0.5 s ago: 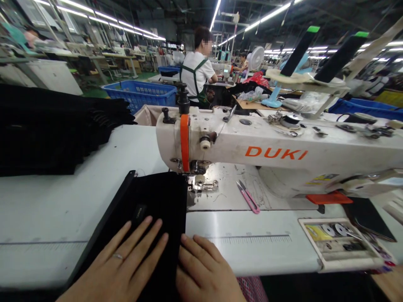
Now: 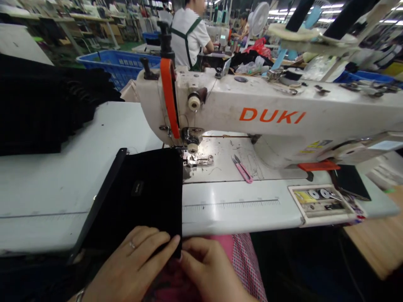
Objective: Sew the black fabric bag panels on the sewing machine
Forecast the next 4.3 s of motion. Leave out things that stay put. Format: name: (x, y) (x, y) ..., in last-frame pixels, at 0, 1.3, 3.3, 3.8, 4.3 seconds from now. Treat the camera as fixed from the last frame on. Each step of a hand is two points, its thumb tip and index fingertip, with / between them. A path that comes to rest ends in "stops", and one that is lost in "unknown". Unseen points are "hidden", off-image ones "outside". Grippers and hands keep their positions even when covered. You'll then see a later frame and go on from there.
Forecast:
black fabric bag panel with zipper: (140, 201) (141, 180) (137, 130) (136, 130) (150, 210)
left hand: (160, 259)/(179, 242) (167, 226)/(178, 225) (172, 152)/(181, 155) (170, 152)/(183, 155) (169, 179)/(184, 170)
right hand: (171, 251)/(169, 262) (181, 218)/(178, 226) (202, 150)/(202, 152) (200, 164)/(201, 162) (192, 169)/(188, 169)

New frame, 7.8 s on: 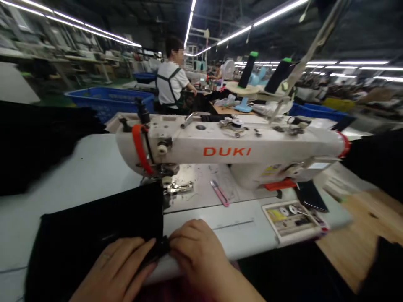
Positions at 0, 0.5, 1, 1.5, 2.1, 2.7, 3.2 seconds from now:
black fabric bag panel with zipper: (101, 235) (99, 239) (102, 220) (111, 189) (113, 179) stops
left hand: (139, 272)/(149, 253) (154, 265)/(163, 237) (159, 246)/(164, 229) (156, 214)/(163, 207) (149, 204)/(157, 198) (157, 191)/(160, 195) (158, 192)/(160, 193)
right hand: (168, 251)/(165, 249) (175, 249)/(168, 254) (172, 220)/(163, 223) (174, 206)/(161, 201) (173, 196)/(177, 201) (169, 198)/(165, 201) (169, 194)/(166, 199)

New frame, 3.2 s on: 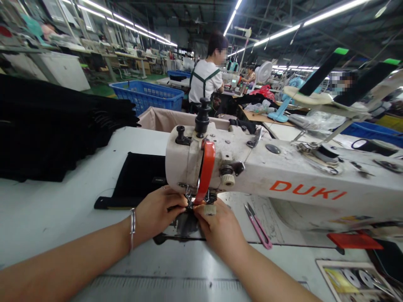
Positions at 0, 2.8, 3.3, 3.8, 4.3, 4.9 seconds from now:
black fabric bag panel with zipper: hidden outside (84, 277) (100, 278) hidden hidden
left hand: (185, 204)/(187, 207) outside/(10, 132) (114, 237)/(128, 205) (120, 272)/(126, 271) unknown
right hand: (197, 212)/(194, 216) (201, 219)/(197, 219) outside/(131, 288) (166, 293)/(164, 286) outside outside

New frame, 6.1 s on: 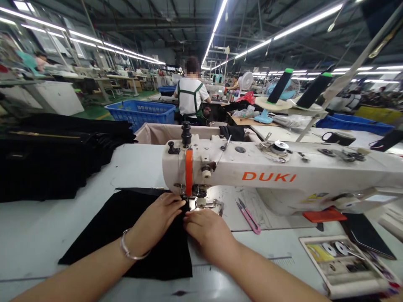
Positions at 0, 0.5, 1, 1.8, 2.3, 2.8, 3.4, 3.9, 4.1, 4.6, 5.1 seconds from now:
black fabric bag panel with zipper: (131, 225) (133, 223) (132, 228) (137, 228) (136, 228) (139, 225) (139, 226) (134, 230) (133, 230) (137, 214) (140, 210)
left hand: (179, 207)/(187, 203) (173, 215)/(187, 212) (176, 216)/(188, 208) (152, 241)/(161, 229) (149, 239)/(156, 229) (146, 241)/(156, 229) (147, 253)/(164, 237) (172, 269)/(193, 241) (175, 270)/(193, 242) (166, 245)/(191, 224) (167, 250)/(189, 241)
right hand: (189, 228)/(185, 232) (184, 233)/(180, 239) (185, 231)/(179, 237) (198, 214)/(202, 212) (196, 264)/(194, 261) (184, 281)/(188, 287) (181, 280)/(185, 290) (187, 273)/(184, 285) (186, 271)/(184, 286) (184, 259)/(181, 263) (188, 258)/(182, 261)

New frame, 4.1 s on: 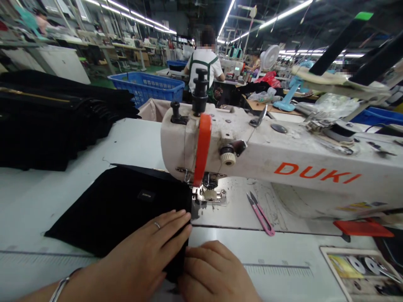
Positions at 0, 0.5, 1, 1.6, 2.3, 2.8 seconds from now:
black fabric bag panel with zipper: (126, 214) (131, 198) (135, 193) (137, 190) (143, 170) (142, 157)
left hand: (171, 261)/(194, 234) (164, 233)/(193, 214) (164, 239)/(189, 232) (176, 241)/(187, 239) (178, 209)/(188, 210) (182, 185)/(190, 189)
right hand: (184, 268)/(180, 283) (182, 256)/(178, 257) (187, 258)/(180, 256) (187, 256)/(182, 260) (194, 223)/(190, 217) (195, 211)/(190, 202)

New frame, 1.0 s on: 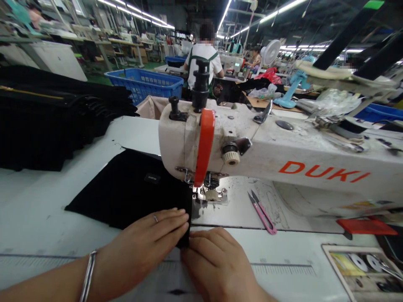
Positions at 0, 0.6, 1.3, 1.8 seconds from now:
black fabric bag panel with zipper: (133, 193) (135, 190) (141, 169) (141, 155)
left hand: (164, 239)/(190, 231) (177, 241)/(188, 239) (178, 208)/(189, 209) (182, 184)/(190, 188)
right hand: (188, 259)/(181, 256) (188, 256)/(183, 260) (195, 222)/(190, 216) (195, 210)/(191, 201)

